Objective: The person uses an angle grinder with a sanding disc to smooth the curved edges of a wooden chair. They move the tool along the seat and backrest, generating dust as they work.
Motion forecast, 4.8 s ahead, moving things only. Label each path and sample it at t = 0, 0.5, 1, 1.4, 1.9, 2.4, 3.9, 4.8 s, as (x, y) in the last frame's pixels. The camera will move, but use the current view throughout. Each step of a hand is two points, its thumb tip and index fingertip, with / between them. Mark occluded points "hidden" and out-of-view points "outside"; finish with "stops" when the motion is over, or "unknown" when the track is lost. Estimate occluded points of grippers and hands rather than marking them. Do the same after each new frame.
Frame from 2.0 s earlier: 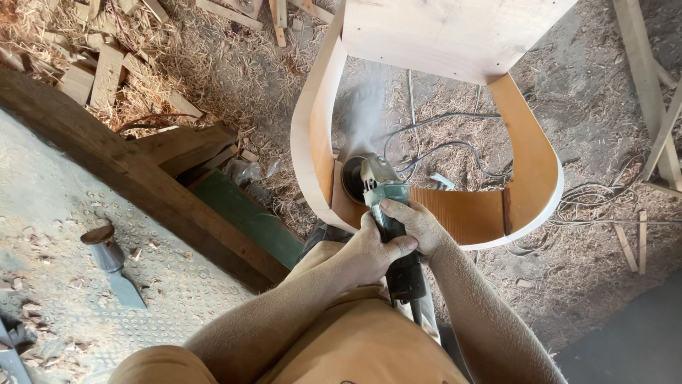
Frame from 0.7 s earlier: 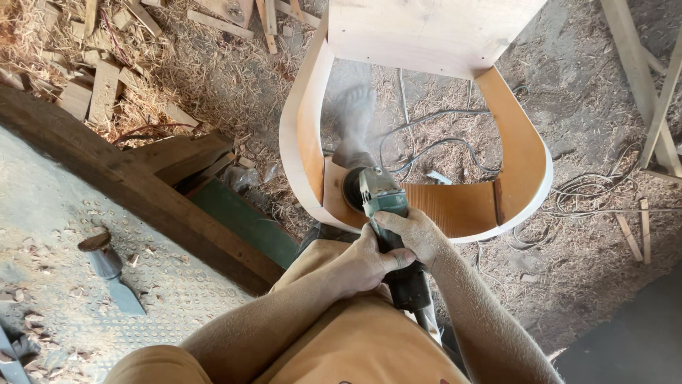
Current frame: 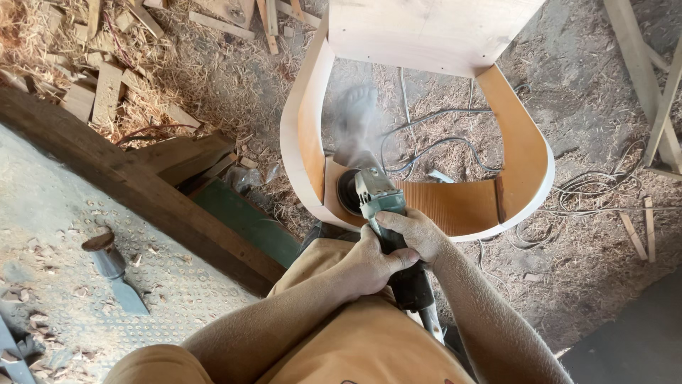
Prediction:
left hand: (412, 253)/(389, 234) (420, 264)/(385, 231) (417, 263)/(382, 238) (422, 260)/(399, 232) (420, 257)/(393, 230) (423, 270)/(386, 235) (422, 262)/(387, 238) (421, 272)/(377, 247)
right hand: (381, 214)/(373, 218) (389, 218)/(374, 219) (381, 221)/(370, 222) (389, 218)/(379, 219) (386, 216)/(373, 218) (395, 222)/(379, 221) (385, 220)/(370, 220) (385, 227)/(369, 227)

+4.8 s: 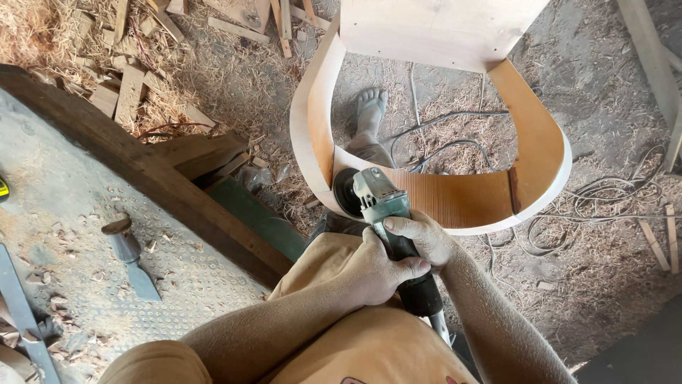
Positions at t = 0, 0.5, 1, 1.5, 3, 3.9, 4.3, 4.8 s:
green and black angle grinder: (394, 234) (395, 233) (395, 238) (394, 233) (389, 233) (455, 269) (420, 243) (390, 238)
left hand: (425, 265)/(382, 243) (426, 266)/(383, 245) (427, 266)/(389, 240) (425, 264)/(382, 241) (423, 266)/(375, 243) (471, 304)/(478, 295) (447, 281)/(422, 239) (420, 273)/(370, 236)
right hand: (390, 221)/(374, 223) (391, 222)/(375, 221) (388, 226)/(374, 226) (388, 222)/(374, 222) (385, 219)/(369, 220) (437, 258)/(450, 260) (421, 224)/(405, 222) (385, 219)/(368, 224)

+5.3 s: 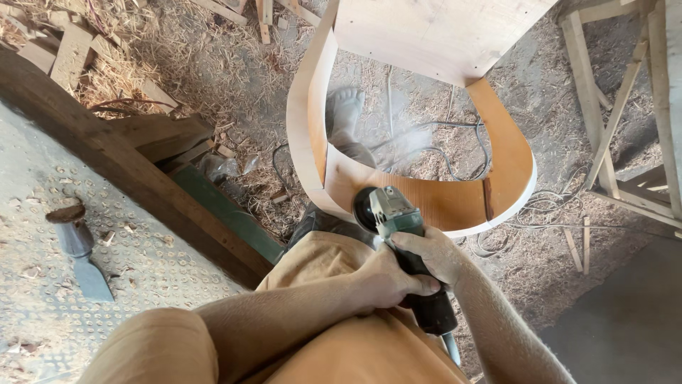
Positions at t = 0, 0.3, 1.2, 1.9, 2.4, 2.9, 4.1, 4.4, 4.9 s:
green and black angle grinder: (410, 253) (437, 264) (388, 227) (395, 232) (419, 247) (405, 226) (399, 226) (408, 231) (443, 249)
left hand: (438, 287)/(429, 257) (454, 298)/(457, 281) (419, 259)/(369, 225) (421, 263)/(400, 234) (438, 277)/(437, 265) (430, 262)/(385, 226) (423, 257)/(413, 225) (429, 263)/(430, 240) (453, 282)/(461, 267)
right hand: (398, 235)/(391, 238) (418, 247)/(420, 252) (385, 209)/(367, 208) (387, 215)/(376, 216) (401, 228)/(399, 238) (407, 209)/(388, 209) (387, 211)/(381, 214) (391, 217)/(388, 222) (425, 237)/(436, 246)

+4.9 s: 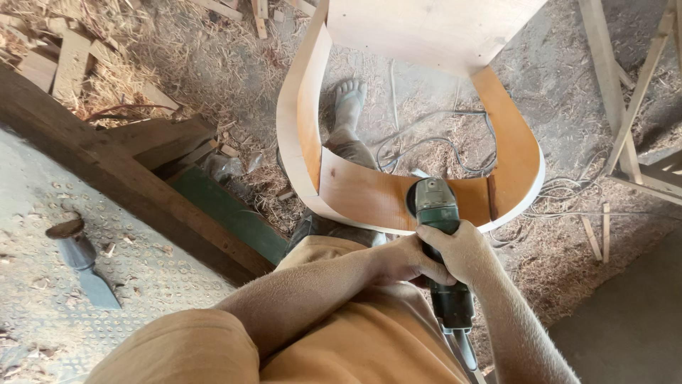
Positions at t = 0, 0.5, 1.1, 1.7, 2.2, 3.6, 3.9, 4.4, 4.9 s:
green and black angle grinder: (441, 247) (388, 217) (383, 215) (403, 227) (434, 240) (388, 214) (401, 221) (424, 230) (419, 222)
left hand: (450, 283)/(459, 266) (412, 251)/(363, 218) (410, 251)/(359, 221) (422, 257)/(421, 233) (441, 272)/(446, 259) (411, 242)/(374, 217) (421, 244)/(403, 212) (440, 257)/(439, 233) (434, 255)/(404, 217)
right hand: (423, 234)/(436, 242) (387, 201)/(367, 199) (380, 198)/(363, 199) (388, 209)/(382, 214) (417, 223)/(422, 231) (380, 198)/(369, 202) (388, 203)/(381, 208) (405, 212)/(408, 217) (417, 202)/(402, 205)

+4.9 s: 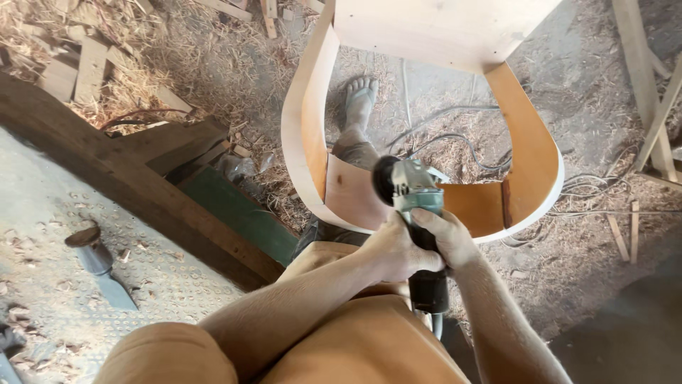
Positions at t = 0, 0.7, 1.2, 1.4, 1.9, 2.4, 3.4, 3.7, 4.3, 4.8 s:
green and black angle grinder: (420, 229) (381, 214) (397, 223) (405, 228) (438, 241) (394, 214) (393, 217) (413, 222) (444, 233) (481, 263)
left hand: (434, 263)/(405, 223) (405, 249)/(361, 216) (415, 247)/(408, 221) (420, 256)/(422, 240) (445, 271)/(445, 260) (414, 247)/(365, 208) (412, 243)/(394, 213) (427, 247)/(427, 226) (456, 260)/(451, 252) (388, 231)/(364, 164)
right hand: (418, 210)/(403, 211) (378, 196)/(360, 200) (384, 205)/(378, 210) (389, 208)/(385, 214) (421, 224)/(433, 233) (397, 193)/(373, 197) (381, 197)/(375, 206) (395, 204)/(391, 213) (424, 216)/(433, 225) (468, 253)/(474, 250)

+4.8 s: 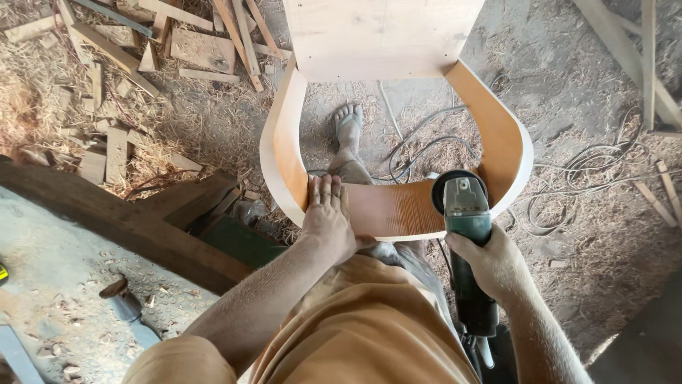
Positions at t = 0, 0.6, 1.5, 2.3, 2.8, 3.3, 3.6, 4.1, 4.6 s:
green and black angle grinder: (470, 247) (480, 264) (424, 239) (369, 215) (379, 219) (415, 221) (438, 221) (395, 225) (463, 252)
left hand: (376, 237)/(341, 180) (357, 249)/(347, 185) (402, 278)/(385, 250) (394, 231)/(361, 214) (399, 235)/(381, 218) (424, 239)/(426, 225) (442, 246)/(446, 226) (414, 253)/(381, 228) (294, 179)/(308, 141)
right hand: (451, 240)/(462, 237) (467, 254)/(469, 249) (416, 222)/(407, 225) (361, 195)/(351, 203) (364, 203)/(360, 208) (393, 207)/(400, 214) (416, 212)/(441, 223) (390, 208)/(381, 214) (460, 239)/(446, 238)

